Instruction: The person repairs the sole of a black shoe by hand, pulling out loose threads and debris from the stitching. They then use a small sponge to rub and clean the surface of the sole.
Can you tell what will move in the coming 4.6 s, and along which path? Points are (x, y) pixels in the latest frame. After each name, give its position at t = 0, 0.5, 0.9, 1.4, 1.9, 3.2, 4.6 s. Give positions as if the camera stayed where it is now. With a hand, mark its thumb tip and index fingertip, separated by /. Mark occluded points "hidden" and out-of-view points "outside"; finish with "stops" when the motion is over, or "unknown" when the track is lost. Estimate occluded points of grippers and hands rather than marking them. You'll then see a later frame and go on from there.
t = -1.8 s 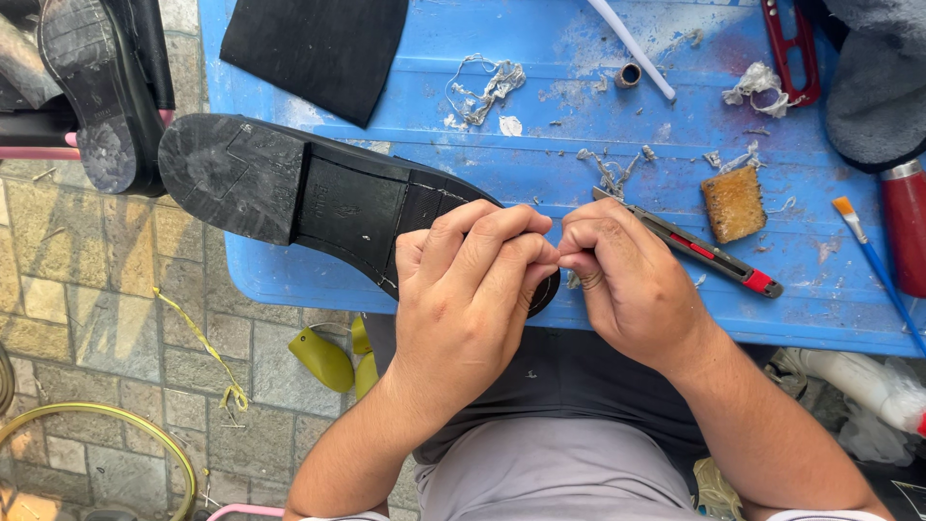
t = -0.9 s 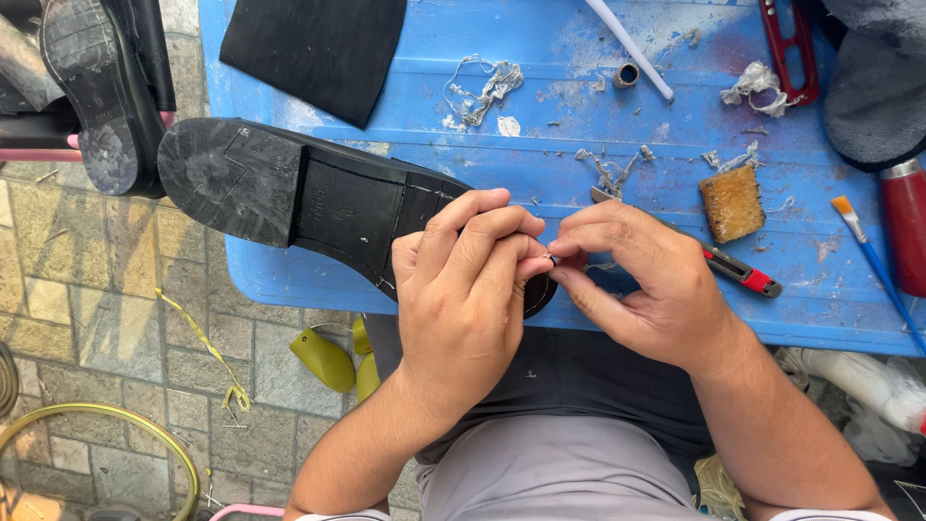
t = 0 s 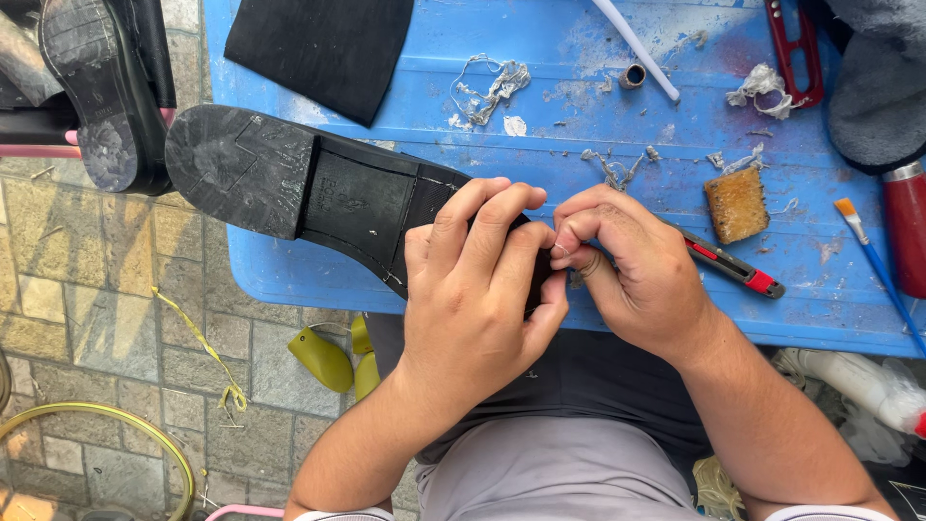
small yellow-brown sponge: (736, 205) (736, 205) (736, 205) (736, 205) (736, 205) (530, 246) (526, 234)
left hand: (551, 268)/(547, 232) (547, 247)/(537, 245) (533, 246)/(524, 238) (566, 378)/(526, 361) (537, 324)/(477, 200) (521, 330)/(466, 176) (527, 322)/(467, 178)
right hand: (562, 244)/(567, 244) (568, 249)/(582, 242) (541, 264)/(544, 229) (548, 258)/(552, 231) (683, 236)/(702, 195) (533, 237)/(530, 221) (535, 219)/(532, 214)

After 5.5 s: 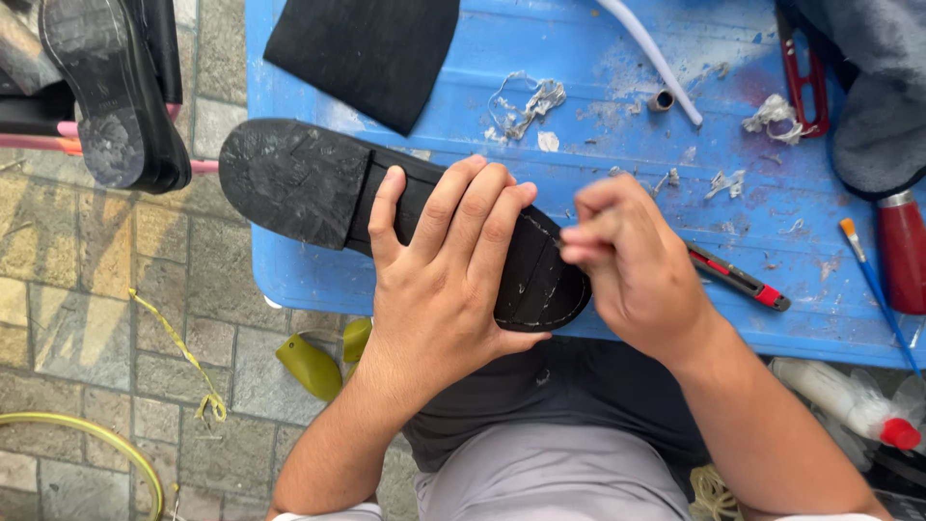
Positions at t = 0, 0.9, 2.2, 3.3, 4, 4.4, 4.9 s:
black shoe with white sole stitching: (404, 214) (418, 221) (427, 225) (429, 224) (419, 228) stops
left hand: (552, 329)/(523, 186) (566, 330)/(529, 183) (564, 340)/(529, 185) (579, 279)/(571, 270) (524, 292)/(523, 235) (554, 432)/(538, 374) (540, 427)/(533, 379)
right hand: (571, 239)/(578, 228) (593, 277)/(595, 264) (564, 243)/(574, 234) (709, 248)/(715, 235) (572, 304)/(563, 286) (555, 338)/(577, 286) (574, 316)/(578, 273)

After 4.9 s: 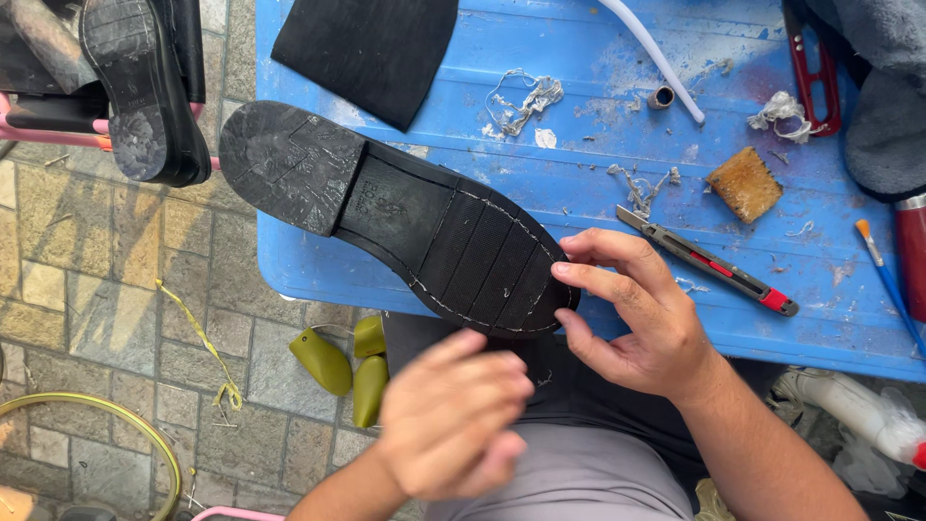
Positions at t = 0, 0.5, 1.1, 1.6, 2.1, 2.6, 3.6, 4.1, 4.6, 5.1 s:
black shoe with white sole stitching: (398, 217) (398, 212) (415, 224) (423, 231) (423, 231) (417, 227) (423, 232) stops
small yellow-brown sponge: (745, 185) (747, 183) (753, 225) (623, 275) (632, 272) (590, 287) (579, 220) (566, 260) (582, 227) (581, 237)
left hand: (521, 418)/(515, 369) (467, 309)/(447, 198) (530, 316)/(496, 131) (596, 276)/(645, 244) (515, 169)/(525, 137) (542, 309)/(506, 158) (522, 302)/(511, 160) stops
right hand: (562, 310)/(563, 266) (721, 209)/(748, 185) (803, 240)/(777, 174) (640, 285)/(618, 257) (601, 298)/(625, 261) (568, 300)/(585, 263) (560, 249)/(575, 204) (549, 292)/(555, 260) (551, 254)/(565, 230) (552, 265)/(565, 240)

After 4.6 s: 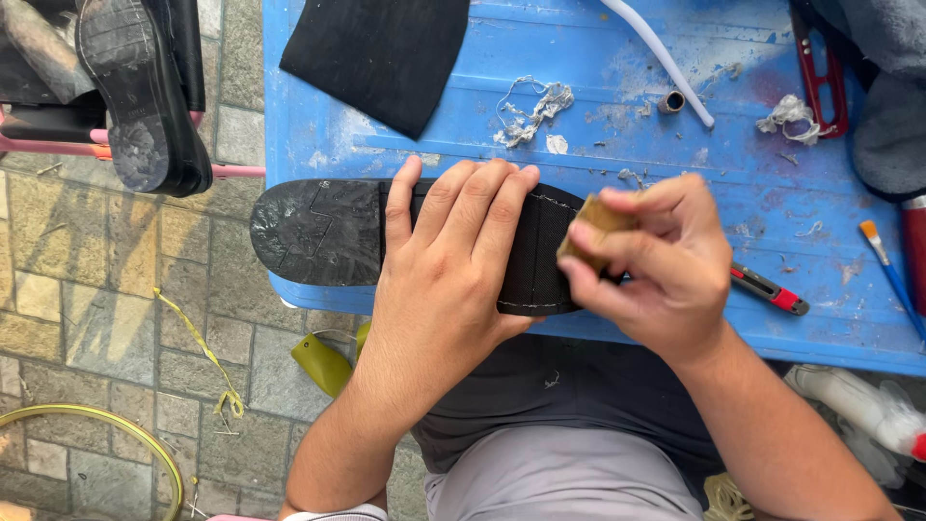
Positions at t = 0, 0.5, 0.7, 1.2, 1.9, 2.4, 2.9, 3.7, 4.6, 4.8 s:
black shoe with white sole stitching: (437, 240) (439, 242) (448, 242) (458, 242) (465, 241) (461, 238) (453, 236) (456, 236) (464, 222) (463, 222)
small yellow-brown sponge: (598, 236) (595, 246) (594, 274) (670, 272) (656, 230) (633, 230) (626, 252) (620, 296) (773, 188) (773, 188)
red and black utility knife: (750, 281) (750, 281) (750, 281) (750, 281) (750, 281) (750, 281) (750, 281) (750, 281) (750, 281) (740, 239)
left hand: (540, 308)/(524, 167) (542, 311)/(527, 170) (546, 314)/(534, 170) (542, 329)/(587, 224) (574, 286)/(571, 267) (575, 307)/(568, 231) (571, 290)/(558, 177) (572, 288)/(561, 173) (582, 297)/(564, 163) (587, 295)/(562, 165)
right hand: (563, 262)/(578, 238) (564, 273)/(579, 248) (569, 286)/(580, 260) (628, 294)/(656, 260) (629, 257)/(661, 217) (608, 263)/(627, 221) (606, 282)/(613, 247) (604, 316)/(607, 285) (673, 278)/(692, 232) (675, 260)/(686, 228)

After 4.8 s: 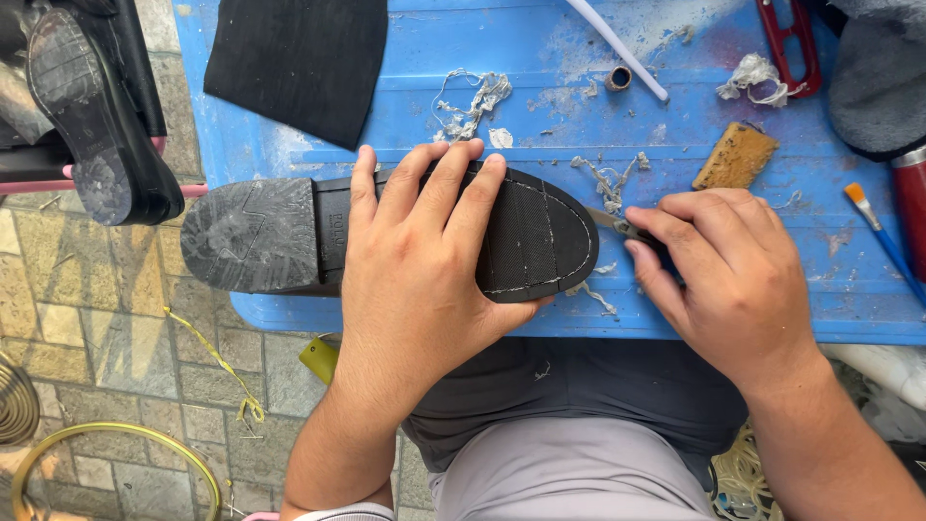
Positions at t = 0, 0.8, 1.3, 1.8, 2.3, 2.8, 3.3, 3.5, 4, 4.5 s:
red and black utility knife: (644, 237) (608, 295) (606, 292) (602, 296) hidden hidden hidden (739, 290) (605, 293) (587, 290)
right hand: (636, 246)/(639, 213) (600, 318)/(597, 282) (598, 312)/(593, 278) (598, 317)/(559, 270) (593, 309)/(561, 266) (618, 306)/(586, 270) (598, 312)/(557, 272) (594, 307)/(562, 273) (599, 306)/(574, 270) (598, 306)/(575, 279)

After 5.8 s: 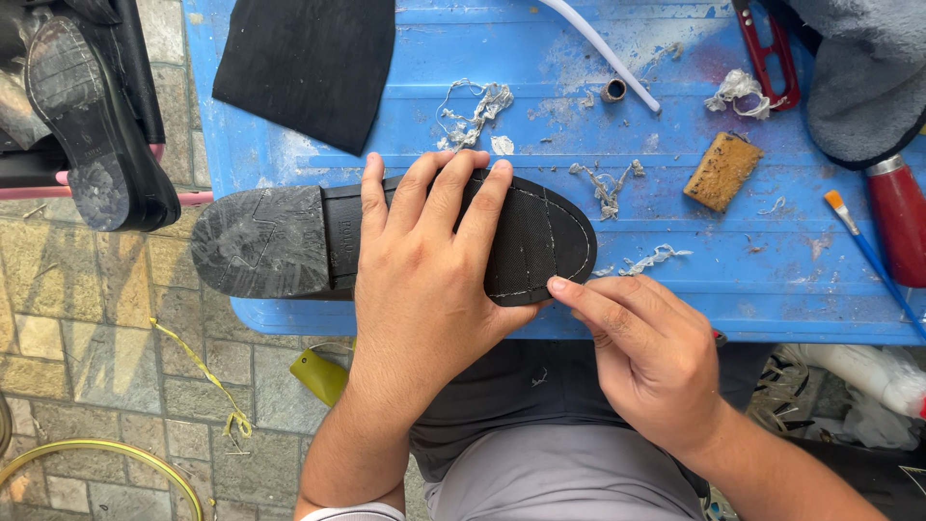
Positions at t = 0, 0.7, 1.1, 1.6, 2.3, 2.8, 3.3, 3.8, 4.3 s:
black shoe with white sole stitching: (394, 240) (395, 242) (395, 264) (398, 271) (404, 275) (395, 264) (397, 261) (393, 266) (410, 258)
red and black utility knife: hidden hidden (801, 303) (715, 263) (715, 263) (715, 263) (692, 248) (631, 310) (588, 298)
left hand: (532, 292)/(499, 167) (542, 296)/(501, 167) (553, 353)/(472, 162) (425, 338)/(383, 201) (444, 341)/(431, 333) (429, 332)/(440, 309) (434, 313)/(437, 301) (430, 327)/(394, 237) (459, 307)/(379, 190)
right hand: (592, 312)/(560, 277) (620, 272)/(613, 245) (660, 247)/(647, 207) (535, 314)/(551, 293) (564, 309)/(575, 314) (641, 262)/(656, 242) (664, 256)/(675, 235) (603, 310)/(610, 283) (519, 308)/(509, 281)

